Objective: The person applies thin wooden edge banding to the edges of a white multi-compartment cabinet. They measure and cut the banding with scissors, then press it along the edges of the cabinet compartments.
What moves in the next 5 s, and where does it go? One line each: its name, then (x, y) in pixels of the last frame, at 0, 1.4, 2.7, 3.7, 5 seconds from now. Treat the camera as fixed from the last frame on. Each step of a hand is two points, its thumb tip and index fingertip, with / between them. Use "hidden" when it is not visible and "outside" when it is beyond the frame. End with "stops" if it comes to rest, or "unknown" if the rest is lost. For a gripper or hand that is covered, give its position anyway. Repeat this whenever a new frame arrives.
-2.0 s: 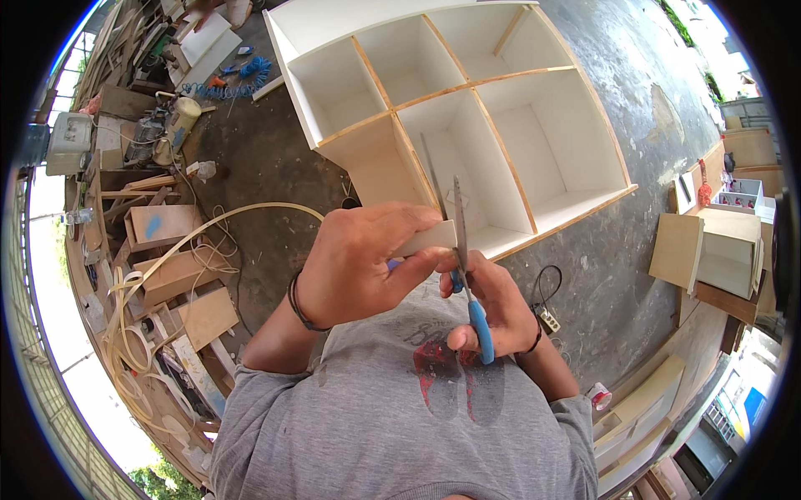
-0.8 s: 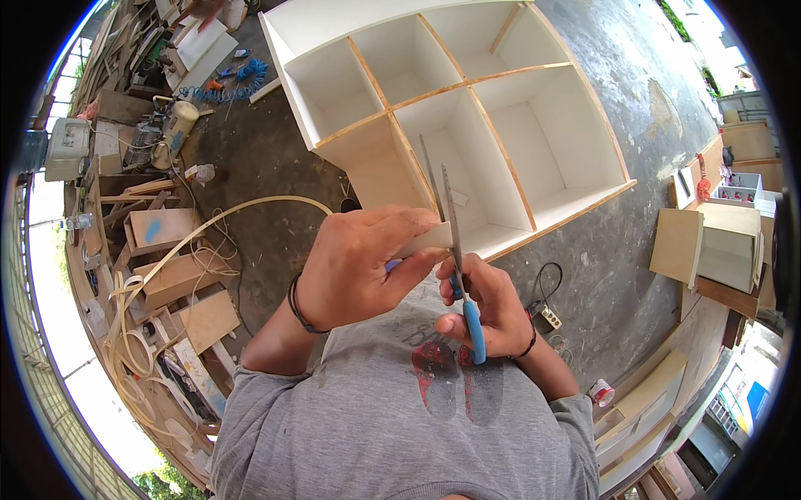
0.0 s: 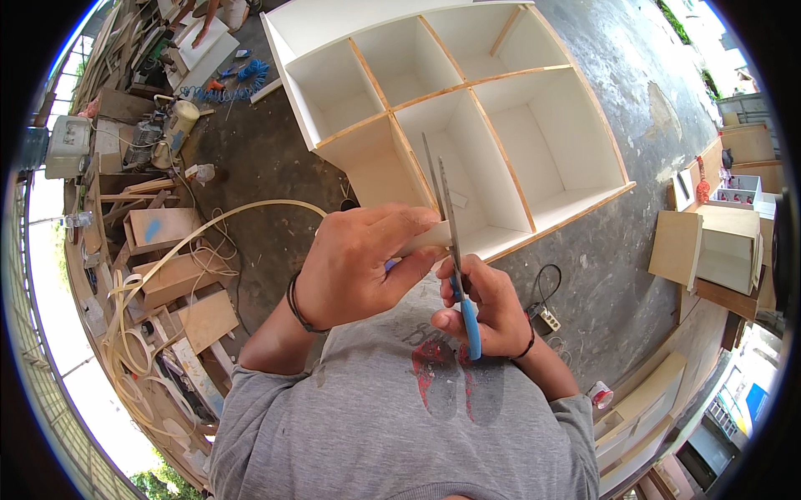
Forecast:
blue-handled scissors: (456, 269) (460, 268) (464, 264) (499, 231) (357, 215)
long cream edge banding strip: hidden (277, 202) (277, 205) (272, 211) (218, 218)
right hand: (432, 323)/(439, 275) (434, 328)/(440, 274) (434, 322)/(444, 273) (476, 276)/(474, 227) (490, 220)/(475, 199)

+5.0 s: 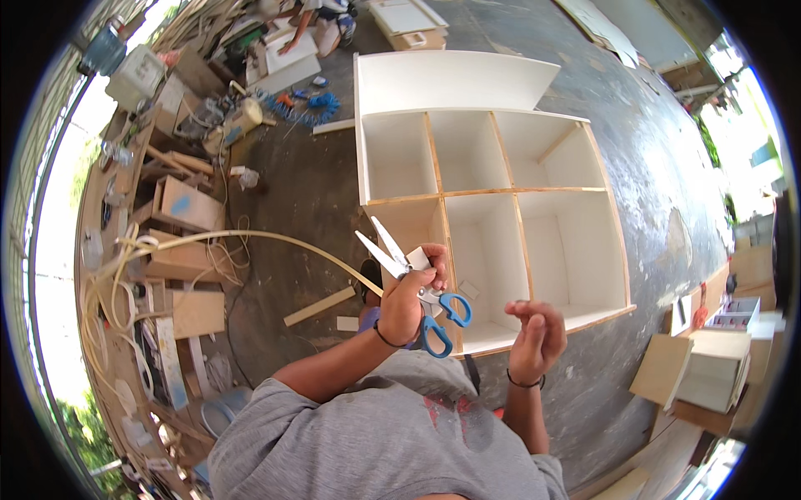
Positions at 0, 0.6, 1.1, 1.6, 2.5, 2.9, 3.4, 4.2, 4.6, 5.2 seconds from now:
blue-handled scissors: (419, 287) (381, 241) (374, 228) (372, 226) (369, 225) (368, 226) (366, 226) stops
long cream edge banding strip: (298, 242) (319, 207) (327, 205) (329, 201) (332, 199) (331, 199) (331, 198) (418, 233) (411, 248) (418, 243)
left hand: (430, 275)/(443, 252) (382, 224)/(390, 224) (375, 213)/(375, 216) (375, 212)/(375, 217) (372, 212)/(374, 218) (372, 212)/(372, 219) (369, 212)/(366, 215) stops
right hand: (519, 319)/(511, 301) (421, 224)/(425, 226) (405, 204)/(404, 201) (405, 205)/(401, 201) (403, 204)/(400, 202) (401, 204)/(399, 202) (402, 207)/(403, 207) (457, 193)/(466, 200) stops

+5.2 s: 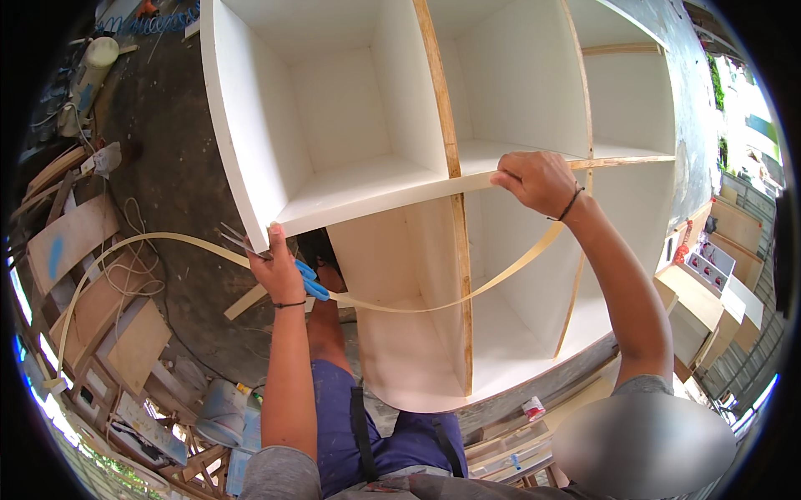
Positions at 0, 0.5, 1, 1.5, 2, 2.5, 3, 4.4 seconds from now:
blue-handled scissors: (277, 262) (277, 263) (298, 266) (289, 290) (378, 226) (333, 213) (349, 224) (437, 303)
long cream edge banding strip: (407, 311) (410, 309) (416, 311) (422, 305) (454, 296) (435, 219) (439, 216) (503, 243)
left hand: (275, 225)/(272, 230) (274, 224)/(271, 230) (300, 224)/(276, 223) (269, 255)/(270, 255) (390, 222)/(377, 177) (347, 188)/(343, 145) (371, 205)/(353, 172) (446, 288)/(434, 295)
right hand: (496, 177)/(511, 178) (494, 176)/(515, 179) (487, 179)/(522, 172) (475, 177)/(504, 158) (478, 184)/(505, 156) (489, 276)/(499, 253) (477, 326)/(476, 302) (538, 337)/(554, 320)

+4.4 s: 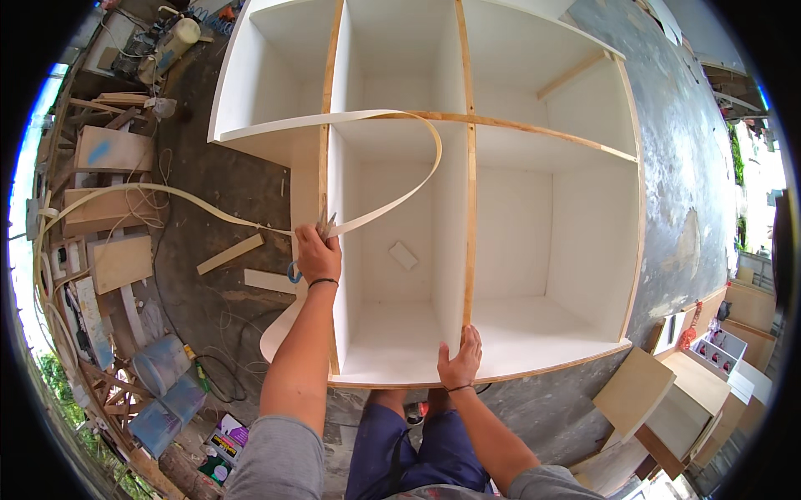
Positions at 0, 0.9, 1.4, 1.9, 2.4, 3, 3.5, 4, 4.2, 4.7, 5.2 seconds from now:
blue-handled scissors: (318, 240) (323, 246) (321, 245) (328, 245) (419, 306) (282, 175) (240, 247) (355, 270) (421, 296) (338, 306) (404, 333)
long cream edge banding strip: (394, 204) (402, 210) (402, 209) (406, 209) (448, 280) (481, 193) (351, 208) (405, 244) (414, 259) (383, 265) (447, 259)
left hand: (330, 230)/(316, 230) (334, 239)/(318, 233) (333, 238)/(317, 231) (342, 239)/(325, 234) (438, 287)/(439, 284) (292, 165)/(284, 164) (215, 219)/(218, 228) (340, 245)/(345, 256) (414, 272)/(410, 271) (331, 279)/(335, 285) (398, 294)/(408, 300)
right hand: (445, 344)/(467, 327) (433, 112)/(437, 116) (362, 76)/(377, 83) (426, 112)/(430, 105) (498, 199)/(471, 214) (562, 130)/(578, 146) (563, 142)/(577, 156) (567, 138)/(583, 148) (564, 135)/(582, 143) (563, 137)/(581, 144) (572, 134)/(580, 137)

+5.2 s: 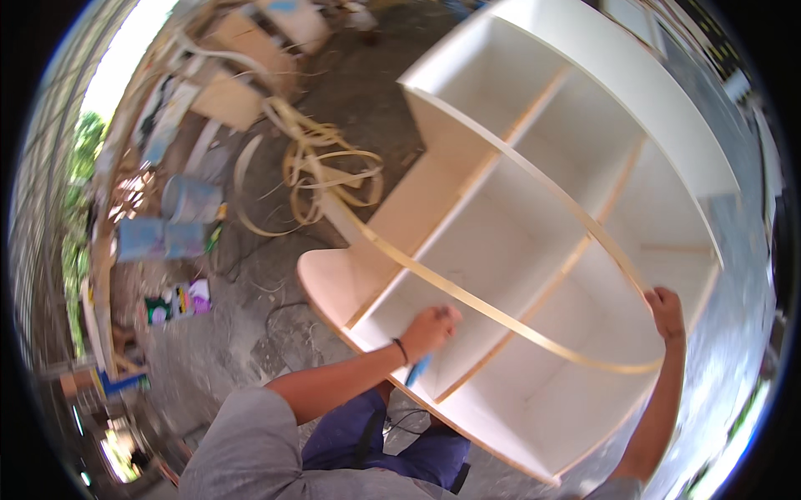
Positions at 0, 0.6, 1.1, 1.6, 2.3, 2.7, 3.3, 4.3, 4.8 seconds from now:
blue-handled scissors: (432, 340) (458, 145) (473, 145) (469, 140) (468, 138) (468, 138) (472, 142) stops
long cream edge banding strip: (494, 314) (509, 335) (507, 356) (506, 354) (507, 354) (509, 354) (507, 355) (511, 361) (514, 359)
left hand: (452, 309)/(454, 319) (477, 136)/(469, 137) (483, 143)/(477, 134) (476, 140)/(468, 133) (475, 140)/(468, 133) (476, 139)/(469, 133) (479, 141)/(472, 136) stops
right hand: (647, 293)/(650, 300) (637, 277)/(637, 279) (621, 264)/(621, 264) (610, 263)/(611, 256) (610, 263)/(610, 257) (608, 262)/(609, 261) (608, 263)/(617, 262) (595, 260)/(600, 257) (576, 233)/(613, 212)

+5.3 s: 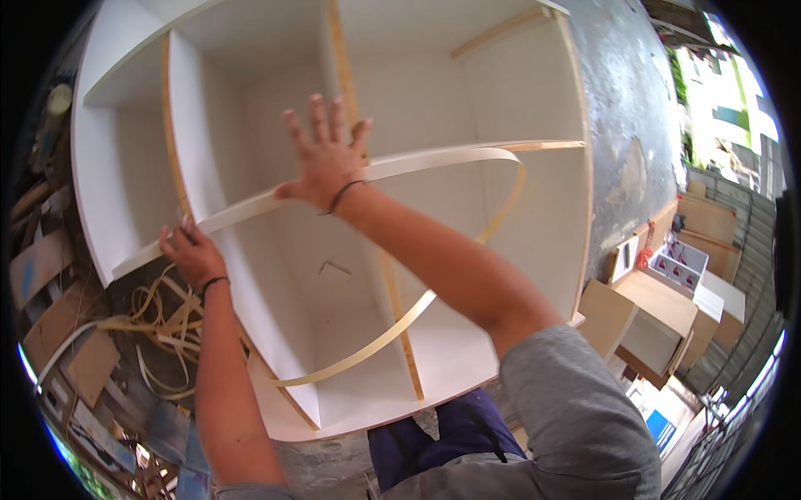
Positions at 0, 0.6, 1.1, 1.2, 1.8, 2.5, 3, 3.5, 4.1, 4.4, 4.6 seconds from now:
blue-handled scissors: (188, 231) (172, 225) (182, 233) (225, 269) (367, 399) (551, 379) (601, 334) (616, 289) (582, 290) (543, 212) (537, 181)
long cream edge banding strip: (423, 302) (432, 274) (417, 267) (420, 265) (455, 270) (550, 281) (594, 245) (611, 223) (576, 221) (581, 219) (591, 215)
left hand: (188, 222)/(183, 226) (175, 218)/(165, 221) (192, 237)/(181, 232) (236, 267)/(222, 261) (377, 389)/(365, 387) (564, 369)/(555, 369) (614, 325)/(603, 329) (625, 276)/(617, 278) (578, 267)/(573, 264) (530, 188)/(523, 190) (522, 155)/(513, 162)
right hand: (281, 192)/(295, 110) (553, 266)/(585, 247) (533, 286)/(572, 263) (534, 288)/(572, 263) (534, 292)/(558, 257) (599, 263)/(565, 271) (639, 198)/(620, 201) (630, 186)/(621, 193) (606, 153)/(602, 159) (598, 150)/(594, 152) (594, 149)/(591, 152)

